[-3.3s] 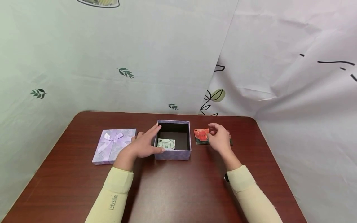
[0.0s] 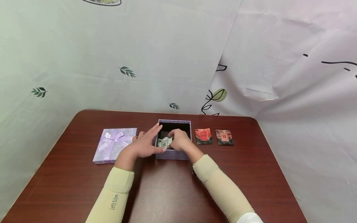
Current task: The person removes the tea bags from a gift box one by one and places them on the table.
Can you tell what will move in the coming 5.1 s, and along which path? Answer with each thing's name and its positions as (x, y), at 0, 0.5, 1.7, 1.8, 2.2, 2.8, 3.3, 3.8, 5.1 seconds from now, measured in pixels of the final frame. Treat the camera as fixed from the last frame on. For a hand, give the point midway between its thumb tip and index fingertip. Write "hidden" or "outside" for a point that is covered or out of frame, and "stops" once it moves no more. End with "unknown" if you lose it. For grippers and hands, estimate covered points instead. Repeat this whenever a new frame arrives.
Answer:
white tea bag packet: (165, 144) (164, 143) (173, 139) (175, 139) (182, 138) (193, 139) (202, 137) (213, 138) (240, 138)
right hand: (165, 143) (162, 143) (172, 138) (173, 138) (181, 138) (194, 138) (203, 137) (216, 138) (245, 136)

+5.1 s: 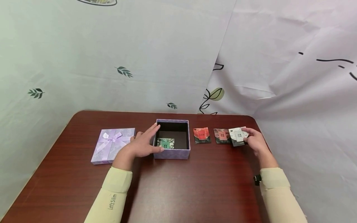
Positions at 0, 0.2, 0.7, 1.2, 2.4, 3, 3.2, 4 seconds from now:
right hand: (243, 134) (245, 135) (247, 135) (246, 136) (245, 134) (242, 133) (238, 131) (225, 127)

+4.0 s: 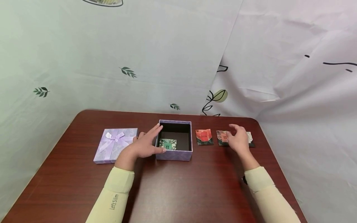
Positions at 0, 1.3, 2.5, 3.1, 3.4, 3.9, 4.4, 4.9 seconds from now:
right hand: (228, 129) (202, 125) (175, 135) (170, 137) (169, 141) (167, 141) (164, 142) (164, 139)

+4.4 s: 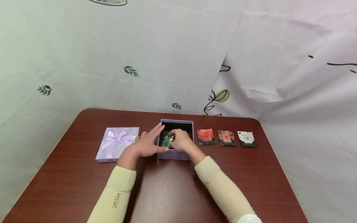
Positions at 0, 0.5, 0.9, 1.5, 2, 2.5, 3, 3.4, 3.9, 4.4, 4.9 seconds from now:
teal green tea bag packet: (167, 142) (168, 139) (171, 138) (179, 137) (191, 142) (201, 148) (207, 156) (209, 159) stops
right hand: (165, 141) (166, 138) (170, 136) (180, 135) (193, 141) (203, 148) (208, 154) (210, 158) (210, 159) (211, 154) (202, 146)

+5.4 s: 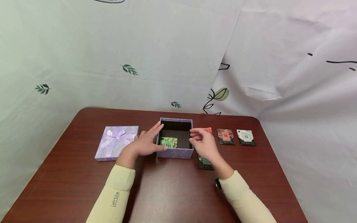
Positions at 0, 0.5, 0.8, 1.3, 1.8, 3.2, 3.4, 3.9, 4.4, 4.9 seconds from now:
lime green tea bag packet: (169, 144) (169, 144) (169, 144) (168, 144) (168, 143) (168, 139) (170, 138) (177, 136) (186, 137) (195, 139)
right hand: (188, 137) (175, 140) (171, 142) (171, 143) (170, 143) (165, 139) (168, 137) (177, 135) (187, 136) (196, 139)

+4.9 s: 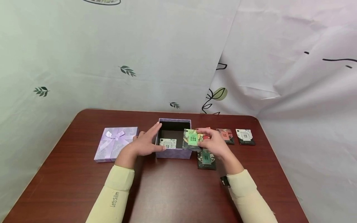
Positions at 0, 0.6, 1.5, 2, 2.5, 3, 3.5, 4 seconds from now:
lime green tea bag packet: (193, 139) (206, 144) (224, 154) (228, 157) stops
right hand: (195, 139) (208, 144) (227, 152) (231, 157) (231, 158) (232, 153) (223, 140) (210, 135)

